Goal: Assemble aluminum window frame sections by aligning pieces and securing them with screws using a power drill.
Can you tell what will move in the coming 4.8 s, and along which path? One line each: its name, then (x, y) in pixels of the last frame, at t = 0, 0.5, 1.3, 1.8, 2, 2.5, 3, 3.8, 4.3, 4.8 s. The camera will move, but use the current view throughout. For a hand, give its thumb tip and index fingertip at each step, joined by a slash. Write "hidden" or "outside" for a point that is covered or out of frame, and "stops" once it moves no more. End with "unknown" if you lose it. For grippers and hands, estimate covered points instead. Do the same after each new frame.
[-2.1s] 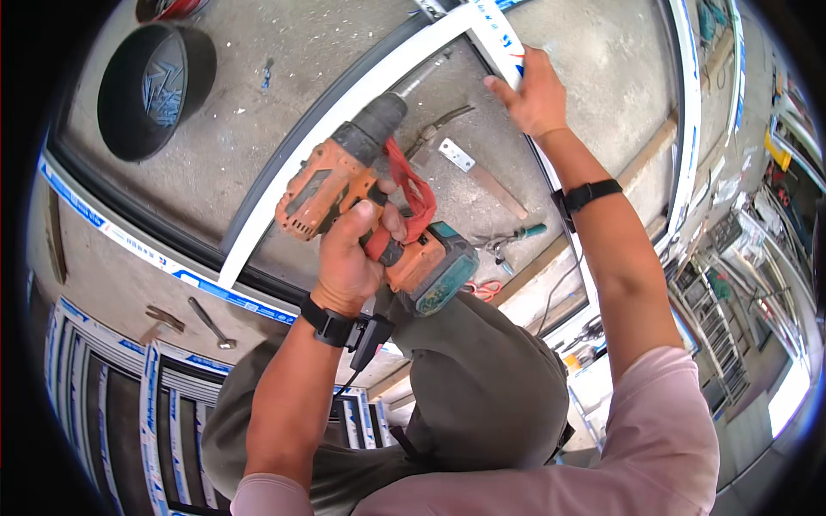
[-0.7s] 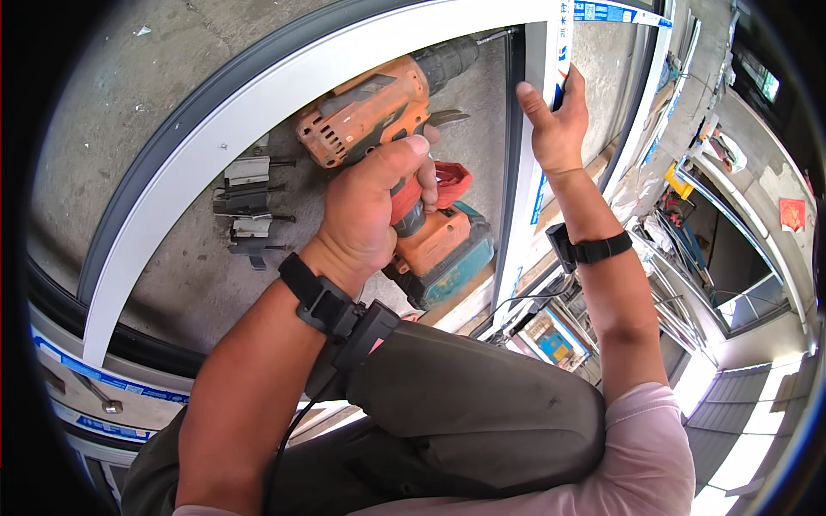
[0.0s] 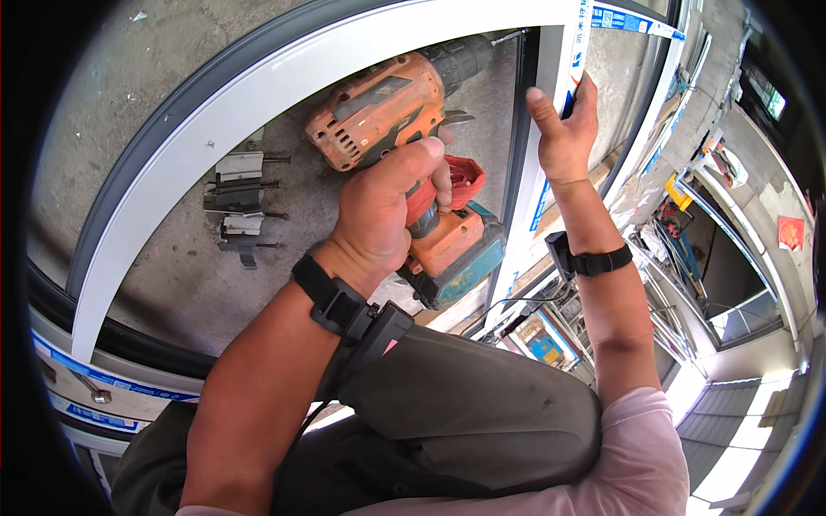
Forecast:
orange and teal cordless drill: (394, 139) (401, 138) (389, 136) (389, 137) (392, 132) (393, 132) (395, 131) (111, 453) hidden (116, 484)
left hand: (427, 141)/(447, 138) (438, 146)/(454, 138) (410, 148)/(425, 137) (418, 150)/(430, 144) (419, 146)/(425, 143) unknown
right hand: (528, 91)/(565, 69) (527, 89)/(562, 67) (508, 80)/(546, 70) (509, 79)/(545, 71) (509, 80)/(545, 71) (509, 80)/(546, 72) (510, 78)/(542, 70) (581, 37)/(638, 22) unknown

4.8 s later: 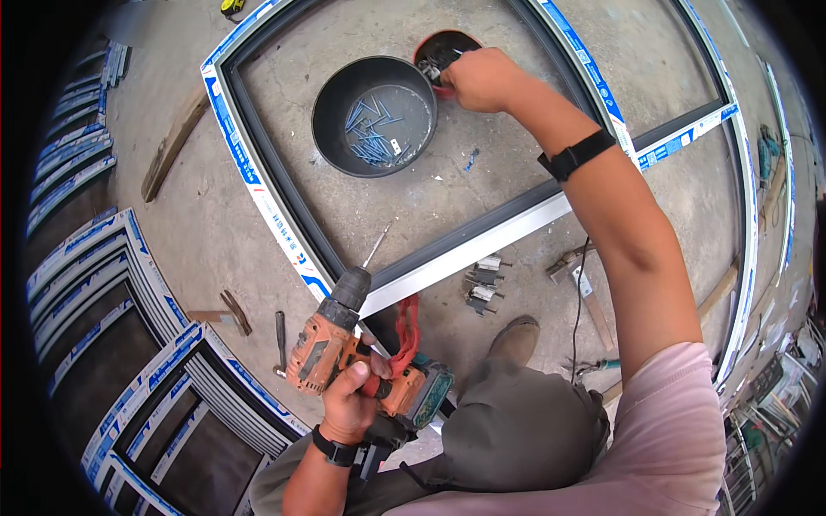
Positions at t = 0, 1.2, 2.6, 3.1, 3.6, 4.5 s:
orange and teal cordless drill: (343, 359) (377, 356) (421, 327) (429, 322) (440, 309) (535, 221)
red can of screws: (443, 58) (457, 87) stops
small dark screw: hidden hidden (545, 182) (562, 184) (561, 178) (611, 154)
left hand: (360, 365)/(368, 340) (397, 371)/(401, 340) (432, 353)/(456, 312) (438, 348)/(464, 310) (446, 327)/(474, 298) (546, 220)/(559, 220)
right hand: (459, 89)/(454, 85) (448, 104)/(439, 93) (553, 174)/(538, 162) (582, 180)/(554, 166) (574, 172)/(556, 166) (628, 136)/(624, 128)

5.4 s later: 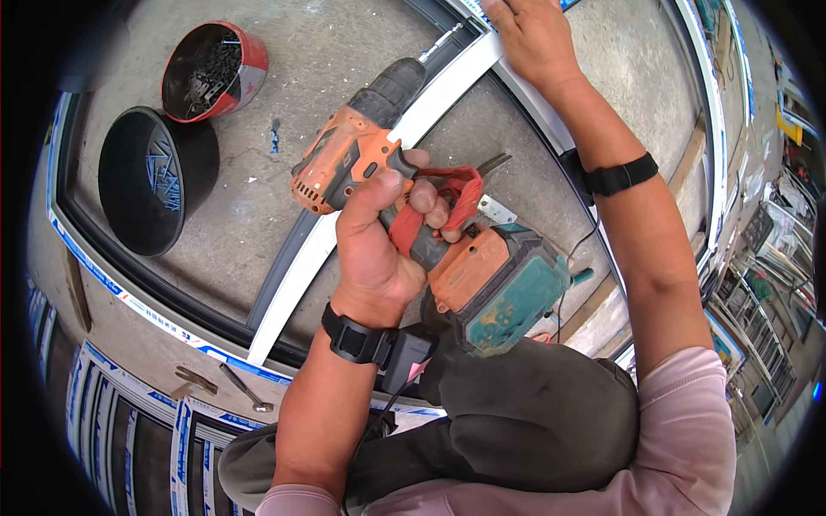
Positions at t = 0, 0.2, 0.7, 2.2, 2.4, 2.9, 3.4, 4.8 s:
orange and teal cordless drill: (374, 174) (373, 176) (377, 166) (383, 168) (383, 168) (385, 168) (389, 159) (258, 280)
small dark screw: (458, 27) (458, 30) (466, 26) (471, 25) (470, 26) (472, 23) (476, 21) hidden
left hand: (389, 173)/(420, 160) (387, 176)/(420, 162) (394, 166)/(427, 154) (409, 172)/(425, 165) (408, 174)/(424, 167) (411, 169)/(428, 167) (413, 163)/(431, 159) (275, 264)/(282, 250)
right hand: (490, 2)/outside (489, 2)/outside (489, 2)/outside (489, 10)/outside (490, 11)/outside (490, 11)/outside (491, 13)/outside (550, 194)/(583, 163)

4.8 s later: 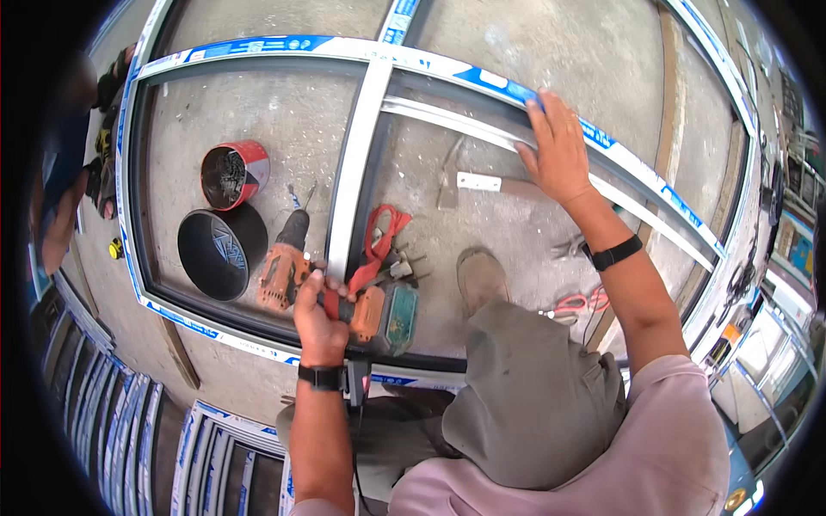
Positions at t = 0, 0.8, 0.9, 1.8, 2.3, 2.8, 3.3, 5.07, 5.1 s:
orange and teal cordless drill: (310, 286) (329, 273) (323, 277) (332, 277) (326, 277) (322, 278) (320, 279) (417, 210) (418, 209)
long white profile strip: (574, 174) (565, 229) (571, 228) (516, 265) stops
small dark screw: hidden hidden hidden hidden hidden hidden (266, 159) (397, 87) (397, 87)
left hand: (317, 272)/(323, 263) (338, 262)/(342, 254) (336, 264)/(340, 255) (340, 268)/(340, 255) (336, 269)/(340, 255) (334, 269)/(339, 258) (329, 272)/(337, 258) (427, 209)/(440, 184) (427, 207)/(440, 182)
right hand: (525, 142)/(532, 101) (579, 258)/(586, 243) (590, 262)/(599, 248) (250, 170)/(248, 167) (251, 170)/(247, 166) (255, 172)/(255, 170) (276, 164)/(273, 153) (460, 78)/(473, 50) (460, 79)/(474, 50)

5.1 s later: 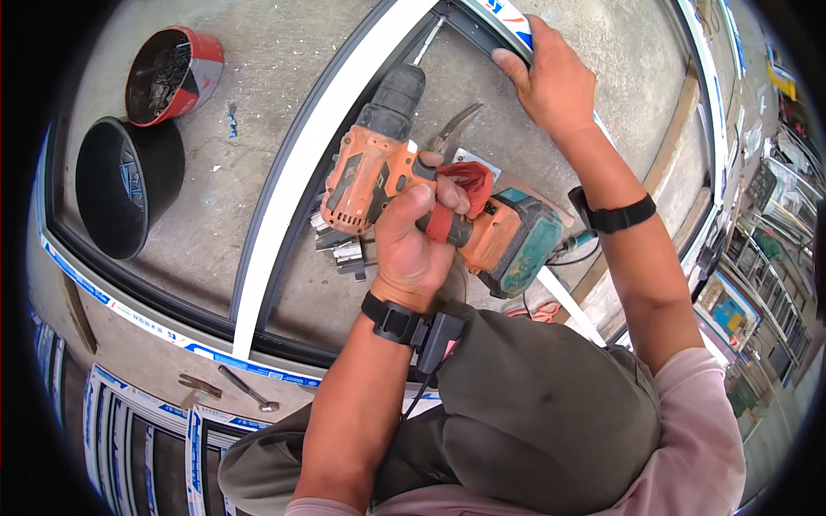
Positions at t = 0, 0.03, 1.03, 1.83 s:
orange and teal cordless drill: (403, 187) (403, 186) (398, 156) (401, 154)
left hand: (422, 190)/(441, 161) (422, 188)/(439, 159) (417, 151)/(430, 130) (424, 156)/(433, 140)

